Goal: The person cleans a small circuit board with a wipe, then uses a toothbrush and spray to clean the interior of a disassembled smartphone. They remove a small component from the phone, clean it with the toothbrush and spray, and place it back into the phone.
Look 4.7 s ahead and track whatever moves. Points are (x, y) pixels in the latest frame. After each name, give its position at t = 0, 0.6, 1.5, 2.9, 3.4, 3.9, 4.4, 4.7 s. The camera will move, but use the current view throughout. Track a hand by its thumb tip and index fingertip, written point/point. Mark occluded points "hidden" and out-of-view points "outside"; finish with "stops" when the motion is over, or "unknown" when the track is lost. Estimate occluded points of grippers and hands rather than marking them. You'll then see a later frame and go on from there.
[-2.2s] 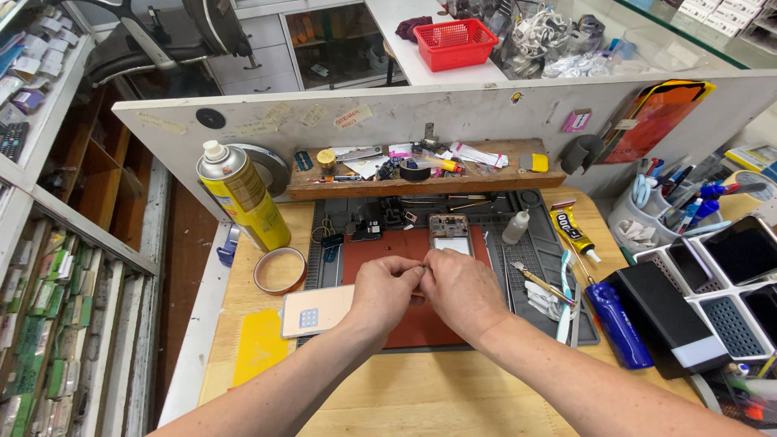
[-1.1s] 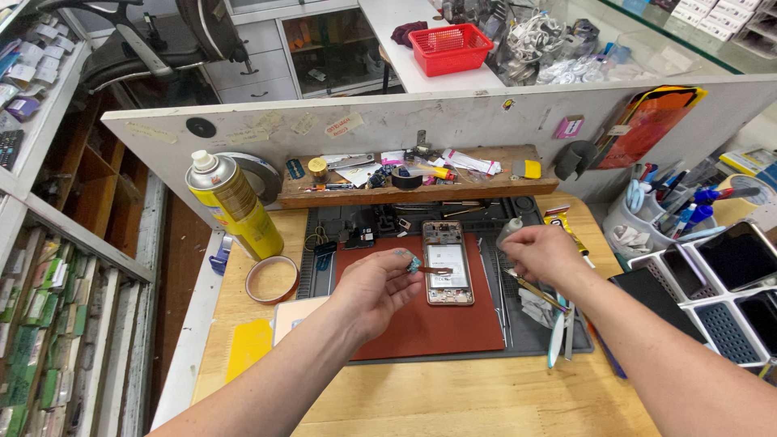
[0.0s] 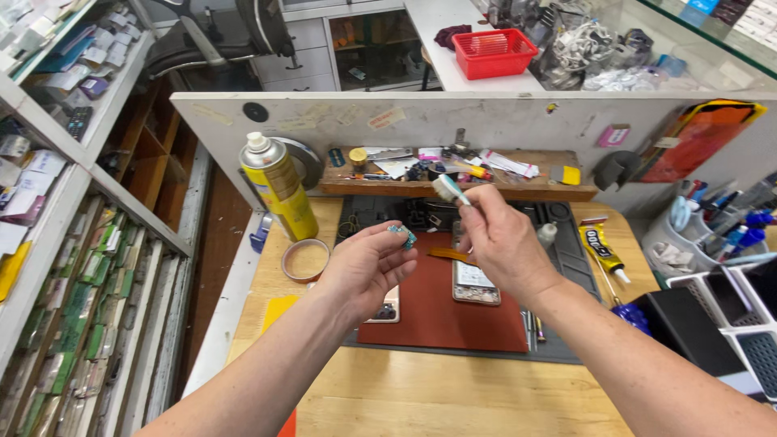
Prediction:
small teal circuit board: (404, 237) (314, 208) (319, 213) (415, 228) (402, 227) (409, 264) (483, 272) (504, 274)
white and teal toothbrush: (464, 206) (248, 140) (252, 141) (445, 218) (415, 220) (435, 238) (528, 261) (568, 268)
left hand: (399, 235)/(397, 226) (307, 207)/(308, 197) (311, 210)/(312, 204) (406, 223)/(404, 214) (396, 221)/(392, 213) (402, 257)/(396, 247) (478, 262)/(474, 253) (494, 263)/(490, 255)
right hand: (464, 210)/(463, 208) (302, 155)/(288, 126) (292, 154)/(277, 134) (454, 239)/(443, 196) (435, 242)/(419, 203) (456, 262)/(444, 222) (520, 285)/(502, 243) (543, 294)/(527, 251)

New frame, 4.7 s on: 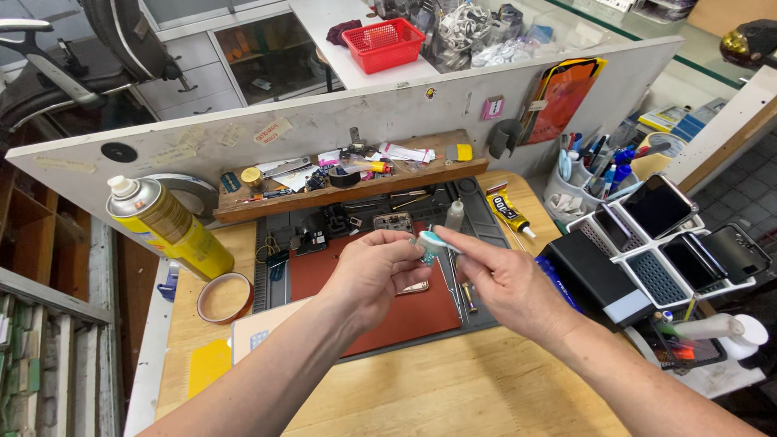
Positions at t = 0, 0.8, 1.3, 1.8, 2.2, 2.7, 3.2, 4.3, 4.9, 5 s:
small teal circuit board: (429, 255) (431, 249) (446, 231) (446, 236) (441, 242) (447, 242) (445, 244) (416, 266) (403, 262) (402, 265)
white and teal toothbrush: (442, 245) (462, 230) (493, 252) (490, 263) (483, 268) (485, 273) (484, 276) (434, 256) (424, 254) (429, 241)
left hand: (417, 247)/(413, 240) (423, 245)/(417, 237) (427, 225)/(432, 220) (425, 235)/(436, 232) (420, 244)/(431, 244) (424, 243)/(436, 245) (424, 244)/(438, 244) (407, 257)/(411, 258) (393, 260)/(394, 256) (394, 261)/(395, 256)
right hand: (464, 264)/(443, 228) (476, 251)/(460, 220) (467, 239)/(462, 223) (468, 237)/(460, 230) (463, 238)/(452, 233) (469, 238)/(455, 235) (468, 242)/(455, 238) (454, 275)/(432, 239) (439, 269)/(420, 241) (444, 261)/(428, 235)

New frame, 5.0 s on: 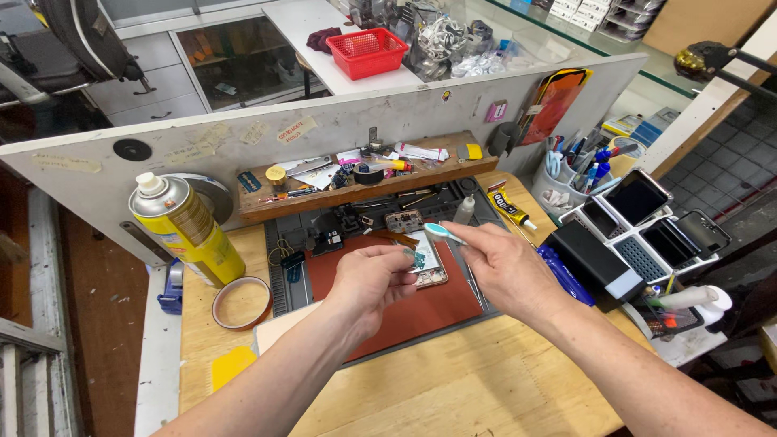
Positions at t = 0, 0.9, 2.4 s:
small teal circuit board: (416, 260) (278, 238) (260, 234)
white and teal toothbrush: (446, 234) (266, 198) (184, 182)
left hand: (409, 256)/(408, 252) (264, 237)/(265, 232) (244, 235)/(247, 235)
right hand: (462, 253)/(443, 229) (294, 210)/(269, 185) (210, 187)/(180, 170)

